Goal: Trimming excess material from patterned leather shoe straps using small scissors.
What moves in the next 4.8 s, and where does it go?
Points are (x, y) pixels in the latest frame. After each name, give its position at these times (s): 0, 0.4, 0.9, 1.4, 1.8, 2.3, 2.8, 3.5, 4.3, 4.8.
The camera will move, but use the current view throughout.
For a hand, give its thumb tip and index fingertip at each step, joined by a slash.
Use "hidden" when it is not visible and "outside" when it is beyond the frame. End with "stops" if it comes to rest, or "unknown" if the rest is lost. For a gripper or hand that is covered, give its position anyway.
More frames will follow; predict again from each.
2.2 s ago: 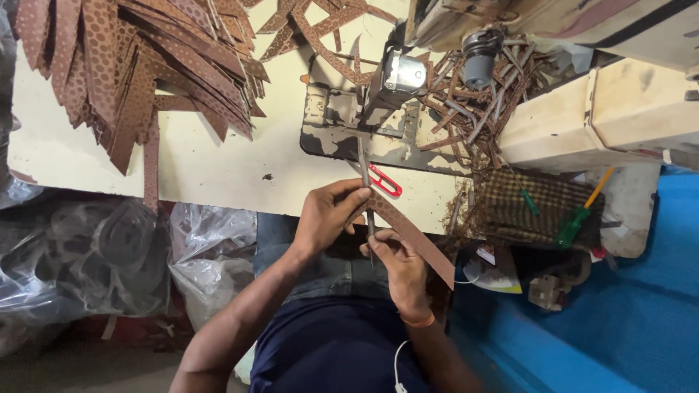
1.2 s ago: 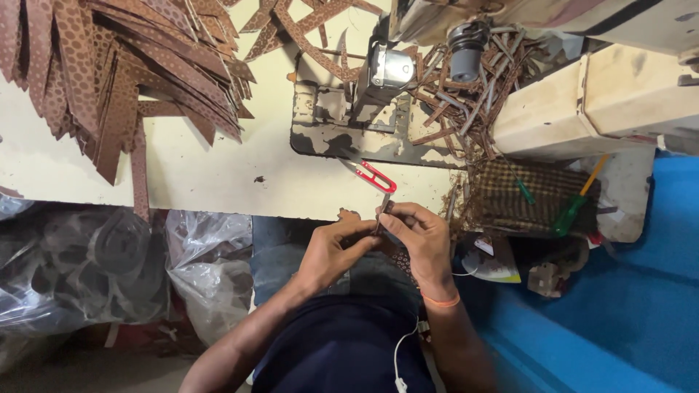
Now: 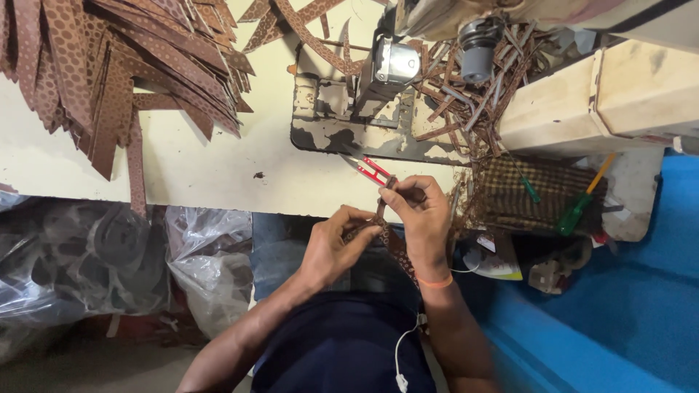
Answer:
red thread snips: (369, 169) (369, 169) (369, 169) (369, 169) (369, 169) (371, 172) (380, 167) (360, 157) (351, 169) (346, 176)
patterned brown leather strap: (395, 246) (386, 189) (377, 49) (381, 22) (387, 24) (403, 89) (403, 89) (403, 89) outside outside
thin leather strip: (383, 201) (368, 169) (369, 30) (366, 23) (366, 63) (415, 35) (415, 35) (415, 35) (377, 37) (392, 68)
patterned brown leather strap: (312, 43) (312, 43) (312, 43) (312, 43) (312, 43) (312, 43) (315, 89) outside hidden hidden
left hand: (376, 232)/(370, 218) (369, 180)/(353, 139) (382, 66)/(369, 49) (377, 61)/(364, 40) (373, 65)/(371, 23) (354, 92)/(348, 63) (318, 95)/(316, 90) outside (379, 75)/(379, 45) (370, 39)/(382, 31)
right hand: (389, 197)/(400, 189) (378, 201)/(386, 172) (383, 93)/(392, 52) (388, 77)/(400, 38) (395, 71)/(404, 49) (369, 172)/(376, 151) (384, 142)/(363, 157) (356, 171)/(363, 160) (361, 166)/(362, 152) (650, 164)/(659, 156)

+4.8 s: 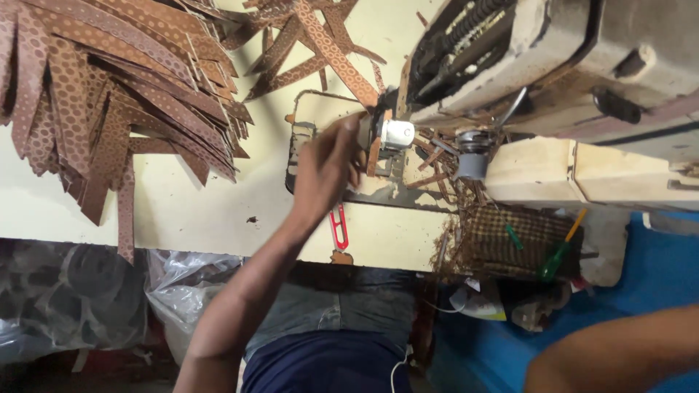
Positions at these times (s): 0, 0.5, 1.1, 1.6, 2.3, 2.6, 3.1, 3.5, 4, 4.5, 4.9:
red thread snips: (339, 224) (339, 224) (339, 224) (339, 224) (339, 224) (339, 224) (339, 224) (339, 224) (339, 224) (390, 230) (357, 254)
patterned brown leather strap: (341, 63) (318, 46) (297, 121) stops
thin leather strip: (375, 147) (338, 91) (331, 113) stops
thin leather strip: hidden hidden hidden hidden hidden hidden hidden hidden (350, 208) (330, 239) (350, 236)
left hand: (354, 125)/(364, 112) (327, 75)/(333, 91) (369, 288)/(364, 287) outside outside outside outside/(372, 373) (385, 308)/(391, 296) (337, 239)/(340, 231) (307, 263)/(318, 251) (314, 256)/(305, 250)

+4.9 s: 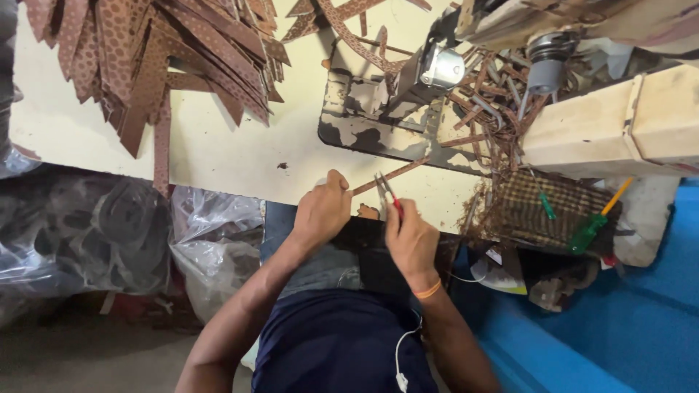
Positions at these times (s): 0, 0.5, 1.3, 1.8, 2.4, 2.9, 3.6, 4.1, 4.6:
red thread snips: (390, 198) (393, 200) (398, 197) (431, 192) (419, 197) stops
thin leather strip: (387, 176) (386, 174) (383, 172) (383, 172) (380, 173) (382, 174) (383, 175) (380, 175) (367, 172)
left hand: (348, 192)/(339, 185) (347, 192)/(338, 187) (347, 191)/(340, 186) (347, 192)/(340, 188) (345, 192)/(339, 189) (347, 193)/(339, 189) (346, 194)/(339, 189) (344, 194)/(337, 188) (261, 149)/(259, 135)
right hand: (386, 207)/(392, 210) (392, 204)/(395, 207) (392, 206)/(396, 210) (419, 200)/(423, 204) (386, 181)/(385, 175) (390, 177)/(389, 173) (386, 181)/(388, 177) (422, 174)/(412, 178) (367, 179)/(357, 171)

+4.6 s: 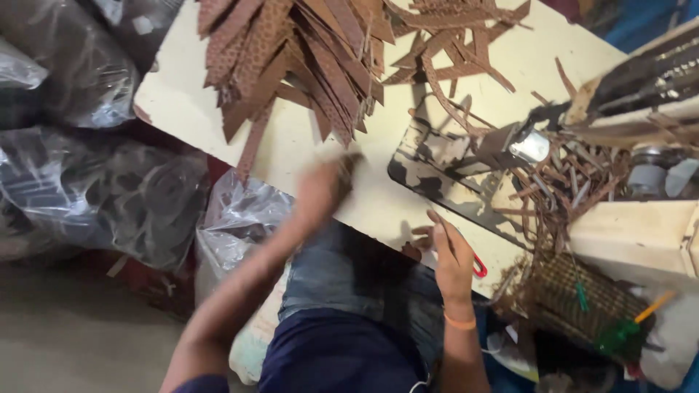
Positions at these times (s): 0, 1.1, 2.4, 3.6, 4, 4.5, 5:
thin leather strip: (435, 221) (459, 248) (476, 263) (480, 277) (479, 262) (564, 166) (556, 120)
patterned brown leather strap: hidden (460, 293) (474, 293) (484, 312) (486, 309) (560, 202) (567, 132)
left hand: (350, 173)/(352, 161) (433, 269)/(433, 271) (445, 289)/(451, 281) (445, 300)/(442, 286) (447, 286)/(446, 274) (514, 197)/(507, 169) (521, 146)/(515, 132)
right hand: (434, 227)/(424, 217) (445, 273)/(437, 256) (464, 275)/(464, 266) (471, 273)/(483, 273) (471, 269)/(479, 260) (505, 221)/(530, 194) (520, 161)/(540, 146)

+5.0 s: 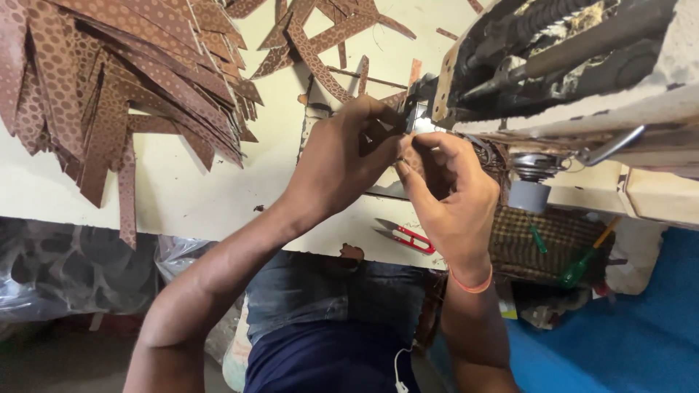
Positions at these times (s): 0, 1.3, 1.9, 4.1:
red thread snips: (407, 237) (397, 252) (366, 200) (399, 223)
patterned brown leather strap: (319, 69) (319, 69) (340, 132) hidden
thin leather strip: (406, 133) (454, 169) (454, 169) (393, 70)
patterned brown leather strap: (414, 160) (447, 227) (447, 227) (362, 11)
left hand: (398, 143)/(391, 122) (368, 165)/(336, 121) (316, 206)/(315, 195) (386, 44)/(389, 58)
right hand: (403, 162)/(420, 137) (392, 255)/(400, 239) (368, 195)/(351, 200) outside

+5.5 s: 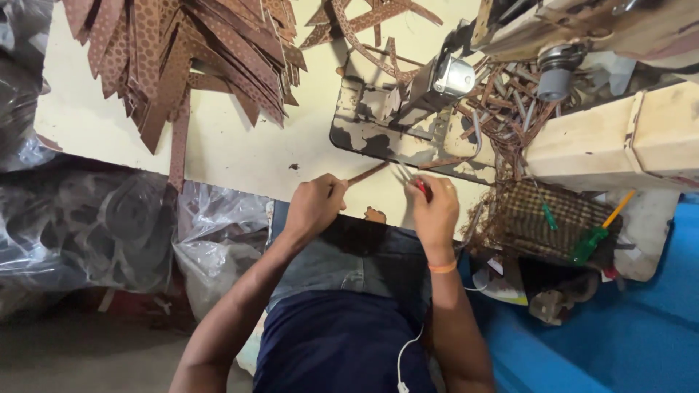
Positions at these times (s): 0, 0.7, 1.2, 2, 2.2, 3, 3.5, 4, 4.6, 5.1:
red thread snips: (415, 183) (372, 198) (385, 188) (375, 194) (365, 198) (444, 192) stops
thin leather strip: (365, 175) (370, 177) (368, 175) (368, 175) (368, 176) (352, 191) (378, 189) (383, 197) stops
patterned brown leather strap: hidden hidden hidden hidden hidden hidden hidden (157, 41) (426, 249) (399, 208)
left hand: (343, 183)/(341, 192) (344, 189)/(334, 200) (345, 190)/(333, 200) (345, 190)/(333, 199) (345, 189)/(333, 200) (335, 194)/(331, 214) outside (130, 18)/(141, 10) (381, 210)/(385, 201) (381, 194)/(384, 181)
right hand: (407, 189)/(416, 178) (371, 199)/(376, 194) (376, 192)/(382, 189) (367, 195)/(371, 190) (369, 193)/(375, 189) (372, 193)/(370, 179) (371, 199)/(367, 195) (384, 208)/(378, 199) (391, 221)/(382, 209) (397, 236)/(393, 223)

